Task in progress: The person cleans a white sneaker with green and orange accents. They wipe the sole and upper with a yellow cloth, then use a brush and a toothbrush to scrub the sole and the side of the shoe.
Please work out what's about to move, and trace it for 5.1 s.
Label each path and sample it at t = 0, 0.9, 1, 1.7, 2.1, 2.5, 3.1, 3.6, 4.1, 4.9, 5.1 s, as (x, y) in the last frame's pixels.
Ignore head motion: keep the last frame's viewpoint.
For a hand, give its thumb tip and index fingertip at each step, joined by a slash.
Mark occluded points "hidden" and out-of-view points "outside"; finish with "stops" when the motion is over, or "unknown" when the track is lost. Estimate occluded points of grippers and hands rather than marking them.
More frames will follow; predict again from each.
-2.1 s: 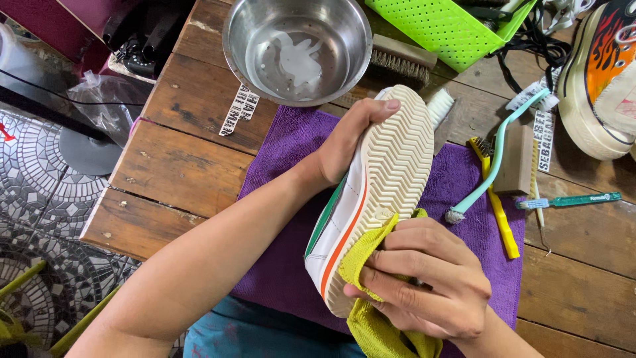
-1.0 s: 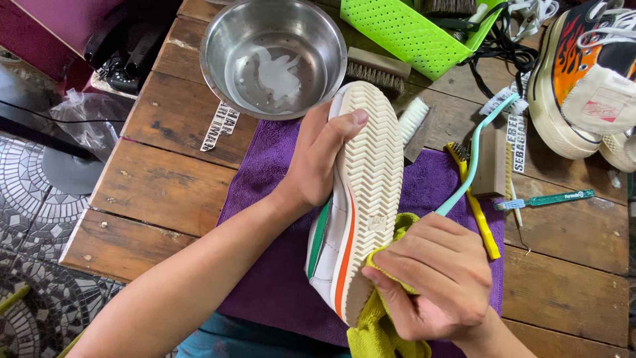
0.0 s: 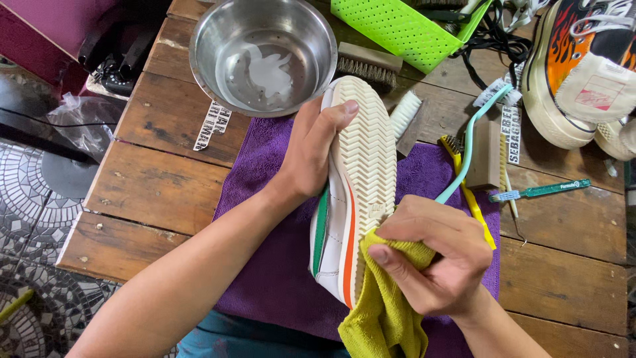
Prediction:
white sneaker with green and orange accents: (353, 191) (340, 203) (339, 205) (336, 191) (344, 192) (340, 186) (346, 184) (350, 182) (341, 158) (318, 124) (306, 113)
yellow cloth: (385, 298) (386, 266) (381, 268) (379, 284) (398, 280) (380, 289) (395, 286) (381, 295) (391, 287) (394, 274) (386, 274)
left hand: (351, 103)/(341, 125) (386, 128)/(369, 134) (387, 127)/(369, 138) (363, 105)/(347, 125) (337, 89)/(350, 124) (348, 88)/(333, 124) (345, 90)/(329, 123) (364, 90)/(361, 112) (309, 59)/(317, 85) (252, 47)/(273, 49) (237, 56)/(258, 39)
right hand: (373, 244)/(379, 242) (410, 171)/(424, 169) (399, 172)/(414, 174) (376, 219)/(371, 224) (414, 221)/(399, 218) (389, 234)/(371, 234) (424, 251)/(410, 240) (374, 251)/(376, 249) (416, 238)/(408, 234) (427, 219)/(418, 210) (398, 217)/(395, 212)

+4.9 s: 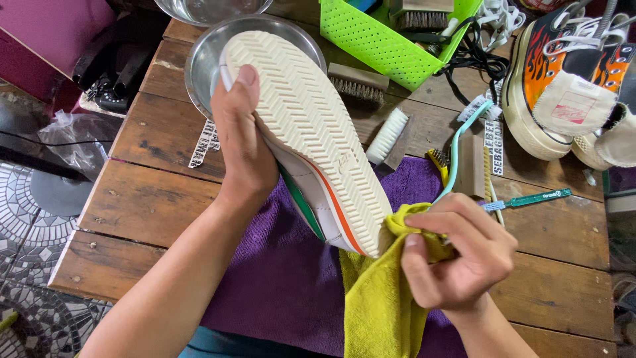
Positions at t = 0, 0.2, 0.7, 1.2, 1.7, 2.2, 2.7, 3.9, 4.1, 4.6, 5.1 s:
white sneaker with green and orange accents: (310, 144) (298, 134) (289, 127) (281, 126) (284, 125) (299, 135) (317, 151) (325, 147) (321, 139) (293, 203) (315, 267)
yellow cloth: (386, 288) (378, 288) (387, 274) (378, 266) (377, 276) (370, 275) (370, 286) (362, 272) (367, 267) (402, 258) (383, 281)
left hand: (247, 75)/(267, 75) (233, 83)/(253, 66) (224, 120)/(204, 68) (220, 126)/(189, 74) (217, 110)/(212, 66) (197, 86)/(225, 103) (236, 85)/(266, 83) (307, 165)/(278, 91) (297, 143)/(278, 78) (250, 74)/(292, 95) (382, 180)/(377, 195)
right hand: (416, 233)/(407, 224) (388, 233)/(386, 227) (427, 208)/(423, 198) (368, 201)/(388, 189) (376, 214)/(384, 212) (378, 238)/(406, 205) (390, 270)/(396, 241) (392, 203)/(401, 206) (415, 191)/(415, 199) (461, 193)/(461, 190) (401, 287)/(413, 258)

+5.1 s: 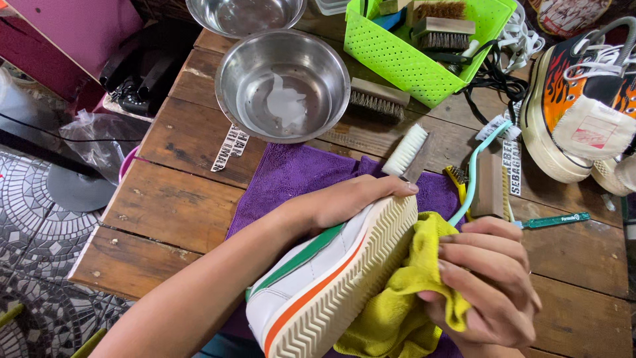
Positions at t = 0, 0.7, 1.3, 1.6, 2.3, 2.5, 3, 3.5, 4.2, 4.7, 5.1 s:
white sneaker with green and orange accents: (333, 275) (318, 283) (324, 284) (346, 248) (350, 248) (348, 243) (316, 236) (333, 244) (327, 227) (297, 218) (303, 218)
yellow cloth: (402, 293) (385, 307) (393, 298) (413, 279) (415, 266) (416, 272) (415, 280) (423, 282) (424, 277) (478, 295) (383, 251)
left hand: (404, 192)/(398, 206) (413, 207)/(388, 228) (417, 196)/(398, 219) (389, 150)/(387, 181) (412, 163)/(385, 180) (407, 155)/(381, 168) (385, 144)/(363, 154) (389, 183)/(378, 162) (352, 142)/(378, 148) (293, 133)/(291, 141) (300, 124)/(309, 146)
right hand: (425, 300)/(437, 271) (349, 304)/(347, 277) (369, 277)/(380, 255) (445, 243)/(462, 220) (402, 236)/(410, 194) (397, 222)/(404, 205) (479, 266)/(402, 263) (459, 198)/(484, 212) (461, 254)/(458, 240) (578, 300)/(540, 261) (392, 295)/(377, 275)

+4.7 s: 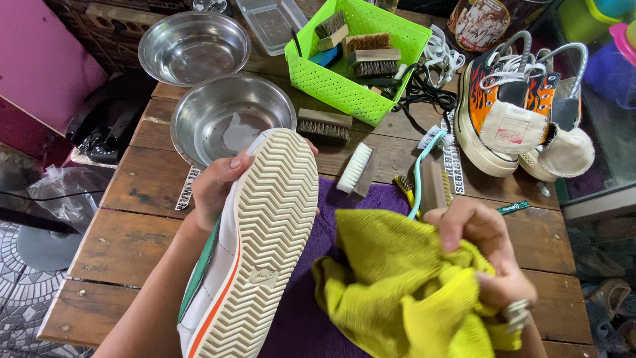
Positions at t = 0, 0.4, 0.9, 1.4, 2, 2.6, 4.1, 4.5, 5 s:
white sneaker with green and orange accents: (253, 244) (257, 242) (300, 265) (301, 267) (297, 261) (299, 269) (284, 264) (283, 266) (285, 270)
yellow cloth: (412, 288) (341, 263) (366, 277) stops
dark green toothbrush with blue bristles: (509, 209) (509, 209) (509, 209) (485, 217) (508, 221) (511, 199) (247, 129) (246, 137) (250, 140)
left hand: (240, 167)/(241, 173) (245, 158)/(256, 176) (333, 202)/(356, 189) (338, 195)/(349, 194) (326, 200)/(349, 180) (331, 197)/(347, 189) (332, 191)/(335, 201) (327, 195)/(332, 204) (325, 192)/(350, 193)
right hand: (471, 277)/(453, 250) (348, 303)/(331, 285) (420, 211)/(417, 216) (493, 229)/(469, 213) (483, 223)/(482, 214) (502, 205)/(505, 203) (306, 116)/(326, 133) (306, 122)/(330, 137) (314, 127)/(337, 145)

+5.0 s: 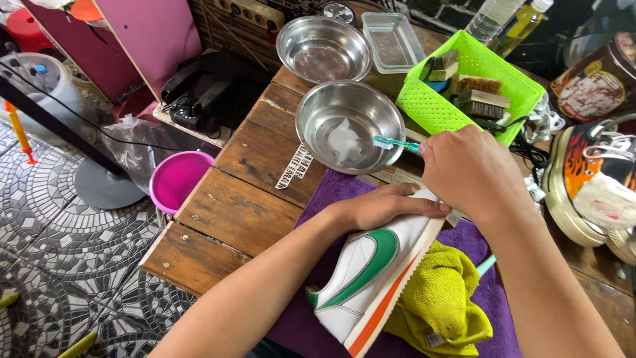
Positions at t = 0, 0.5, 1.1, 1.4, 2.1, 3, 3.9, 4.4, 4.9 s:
white sneaker with green and orange accents: (375, 271) (378, 273) (380, 269) (386, 275) (391, 279) stops
dark green toothbrush with blue bristles: (405, 145) (425, 162) (522, 233) (522, 262) (503, 271) (503, 270) (508, 268) (508, 266) (507, 254)
left hand: (444, 210)/(452, 217) (447, 217)/(434, 188) (441, 214)/(446, 203) (452, 226)/(450, 209) (463, 230)/(456, 209) (470, 229)/(460, 217) (462, 194)/(468, 218) (464, 198)/(470, 222) (465, 200)/(471, 222)
right hand: (430, 147)/(442, 169) (458, 172)/(457, 183) (547, 241)/(513, 249) (541, 245)/(539, 268) (501, 249)/(509, 276) (502, 255)/(499, 270) (513, 255)/(505, 269) (505, 247)/(507, 266) (518, 236)/(512, 257)

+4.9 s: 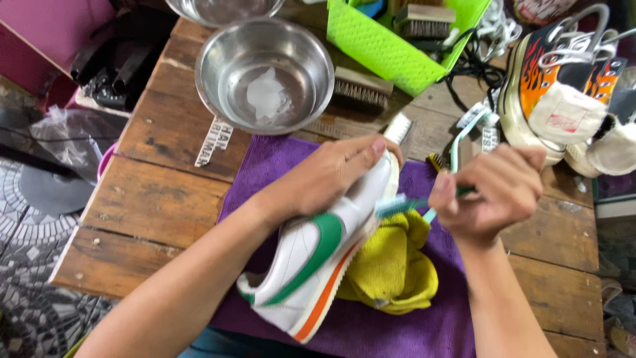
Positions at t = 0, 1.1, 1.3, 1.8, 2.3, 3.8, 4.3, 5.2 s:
dark green toothbrush with blue bristles: (442, 196) (448, 172) (439, 194) (434, 221) (445, 205) (425, 182) (420, 199) (426, 174)
right hand: (448, 176)/(451, 197) (457, 140)/(454, 172) (439, 162)/(452, 193) (430, 230)/(445, 227) (438, 199)/(445, 202) (416, 154)/(432, 172) (401, 189)/(415, 188) (422, 143)/(439, 168)

